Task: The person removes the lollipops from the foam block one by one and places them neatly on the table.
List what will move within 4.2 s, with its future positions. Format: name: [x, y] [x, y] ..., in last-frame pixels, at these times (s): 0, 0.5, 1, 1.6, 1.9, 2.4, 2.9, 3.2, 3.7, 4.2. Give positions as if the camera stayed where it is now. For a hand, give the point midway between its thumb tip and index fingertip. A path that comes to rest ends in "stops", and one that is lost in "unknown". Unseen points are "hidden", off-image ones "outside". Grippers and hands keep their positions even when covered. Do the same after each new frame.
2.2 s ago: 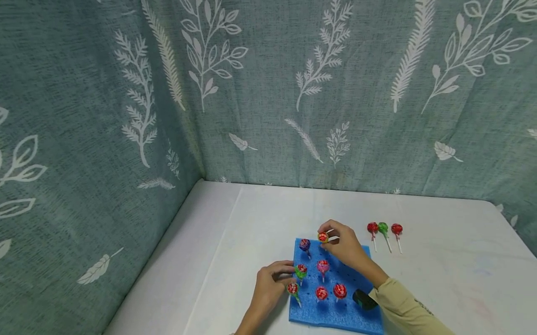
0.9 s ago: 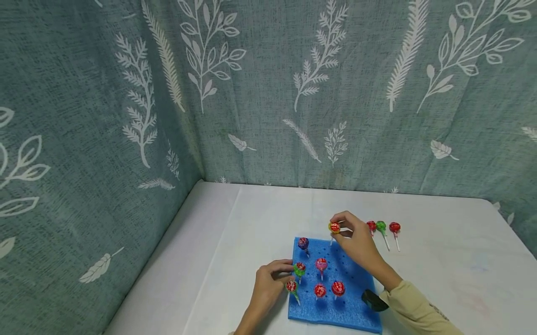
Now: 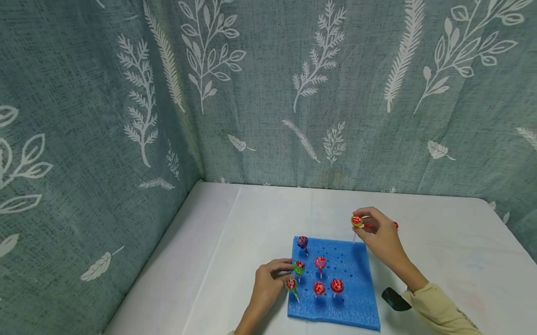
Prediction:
yellow lollipop: [357, 222] [371, 221] [382, 220] [391, 219] [395, 218] [398, 218] [403, 220] [405, 223] [404, 231] [402, 227]
right hand: [346, 220] [360, 219] [371, 217] [379, 215] [383, 214] [387, 215] [391, 216] [395, 220] [398, 229] [395, 226]

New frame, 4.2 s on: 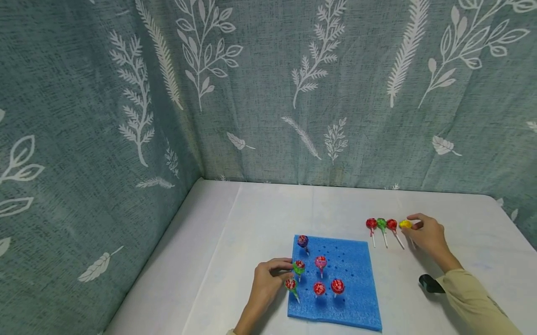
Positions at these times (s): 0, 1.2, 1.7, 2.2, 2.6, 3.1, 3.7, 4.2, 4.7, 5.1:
right hand: [398, 224] [396, 224] [396, 223] [386, 219] [382, 224] [382, 224] [363, 237] [349, 257] [328, 281] [320, 290]

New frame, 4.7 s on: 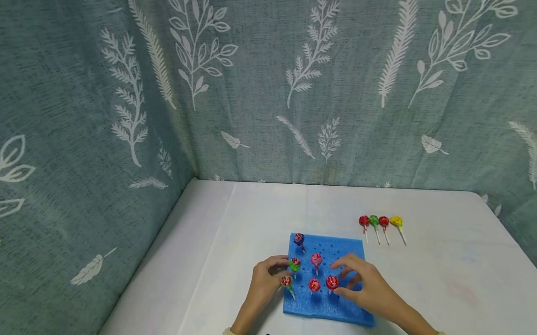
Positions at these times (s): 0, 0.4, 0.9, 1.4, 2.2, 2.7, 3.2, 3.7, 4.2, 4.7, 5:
red lollipop: [332, 283] [329, 287] [330, 282] [330, 283] [348, 260] [366, 245] [380, 234] [394, 225] [400, 220] [406, 220] [408, 219]
right hand: [324, 278] [316, 287] [318, 281] [320, 281] [337, 257] [355, 243] [370, 232] [383, 223] [389, 219] [395, 217] [399, 217]

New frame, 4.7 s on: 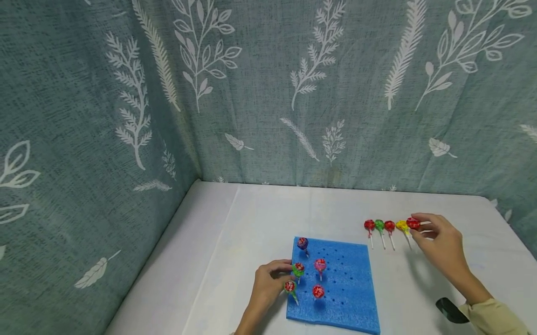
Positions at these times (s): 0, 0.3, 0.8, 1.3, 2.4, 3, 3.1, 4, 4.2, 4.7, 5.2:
right hand: [402, 222] [405, 222] [407, 219] [408, 221] [412, 226] [411, 224] [411, 224] [400, 223] [393, 223] [377, 228] [358, 234]

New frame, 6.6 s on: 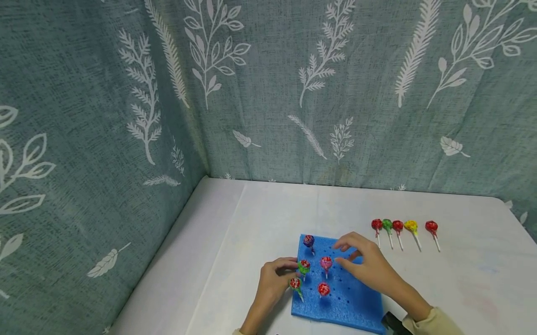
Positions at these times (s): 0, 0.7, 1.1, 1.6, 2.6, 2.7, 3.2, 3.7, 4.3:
pink lollipop: [326, 264] [326, 264] [325, 264] [325, 263] [340, 249] [343, 247] [361, 242] [385, 237] [404, 234]
right hand: [326, 253] [313, 262] [313, 263] [314, 263] [329, 248] [333, 247] [350, 238] [372, 234] [392, 233]

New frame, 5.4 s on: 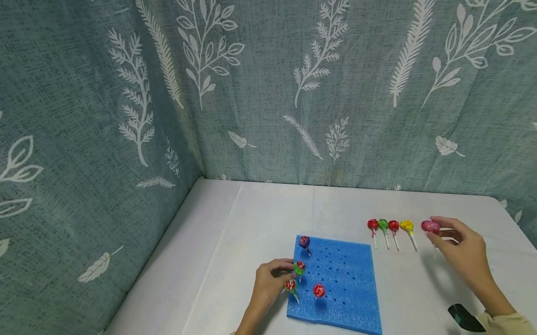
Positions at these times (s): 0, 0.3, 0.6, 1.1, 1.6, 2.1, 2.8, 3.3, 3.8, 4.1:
pink lollipop: [430, 227] [437, 226] [440, 224] [443, 222] [447, 226] stops
right hand: [421, 223] [425, 222] [428, 219] [431, 219] [437, 224] [437, 226] [439, 225] [441, 226] [443, 226] [445, 225]

